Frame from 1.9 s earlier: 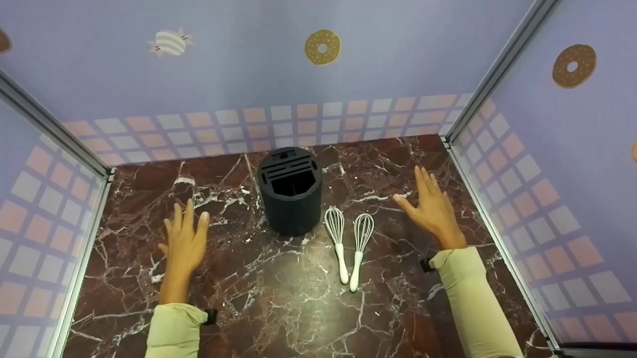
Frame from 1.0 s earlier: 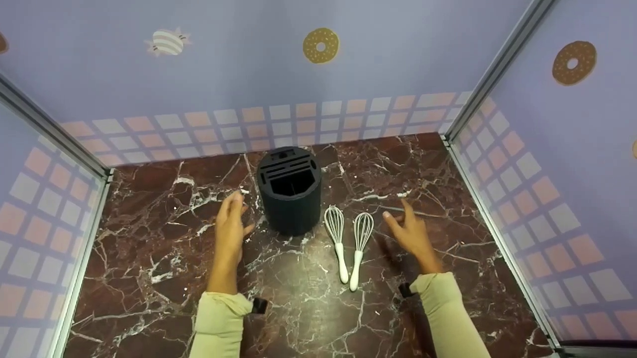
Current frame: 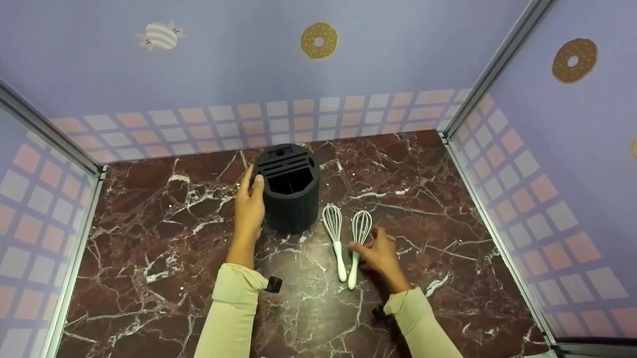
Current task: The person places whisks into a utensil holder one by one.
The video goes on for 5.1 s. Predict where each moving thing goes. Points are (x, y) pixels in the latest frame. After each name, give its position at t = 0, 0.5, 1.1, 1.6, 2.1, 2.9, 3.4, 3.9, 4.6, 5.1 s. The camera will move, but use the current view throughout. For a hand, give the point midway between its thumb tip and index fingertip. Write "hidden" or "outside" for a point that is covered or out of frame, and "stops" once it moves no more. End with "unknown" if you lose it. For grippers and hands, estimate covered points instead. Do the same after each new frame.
white wire whisk: (357, 248) (357, 249) (359, 248) (360, 239) (361, 223) (357, 188) (342, 163) (315, 148) (285, 146) (278, 152)
right hand: (357, 231) (352, 248) (352, 250) (353, 240) (354, 224) (350, 189) (335, 167) (307, 152) (278, 148) (272, 153)

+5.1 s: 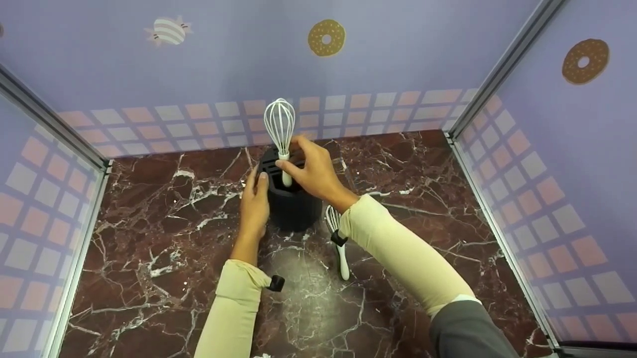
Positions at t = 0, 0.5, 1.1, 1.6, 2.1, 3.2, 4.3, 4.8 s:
white wire whisk: (284, 149) (281, 155) (282, 161) (282, 162) (284, 164) (286, 175) stops
right hand: (277, 150) (276, 156) (279, 164) (279, 162) (279, 157) (276, 164) (332, 158) (336, 180)

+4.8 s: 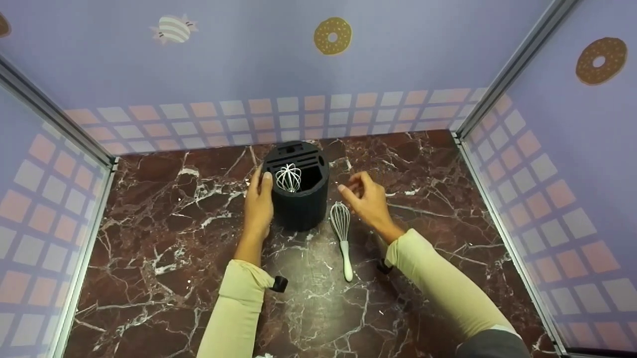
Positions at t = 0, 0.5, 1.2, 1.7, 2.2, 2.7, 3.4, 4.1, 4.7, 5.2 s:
white wire whisk: (344, 241) (344, 241) (344, 241) (344, 241) (344, 237) (347, 229) (348, 212) (345, 188) (335, 175) (329, 158)
right hand: (341, 181) (342, 203) (338, 227) (338, 234) (339, 231) (343, 220) (344, 202) (342, 177) (332, 162) (328, 145)

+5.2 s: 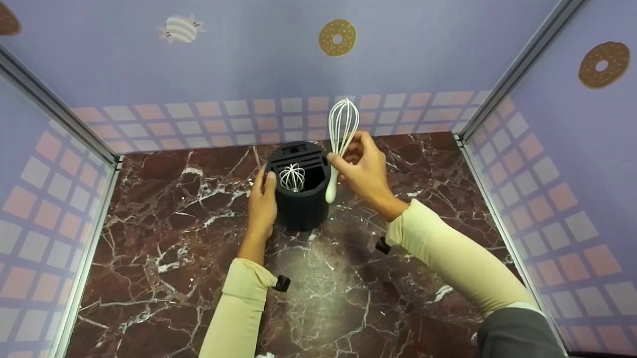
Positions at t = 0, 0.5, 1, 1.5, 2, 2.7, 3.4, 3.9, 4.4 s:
white wire whisk: (337, 155) (335, 139) (323, 145) (322, 155) (320, 163) (322, 164) (310, 172) stops
right hand: (332, 145) (329, 130) (318, 138) (319, 146) (318, 155) (317, 155) (312, 164) stops

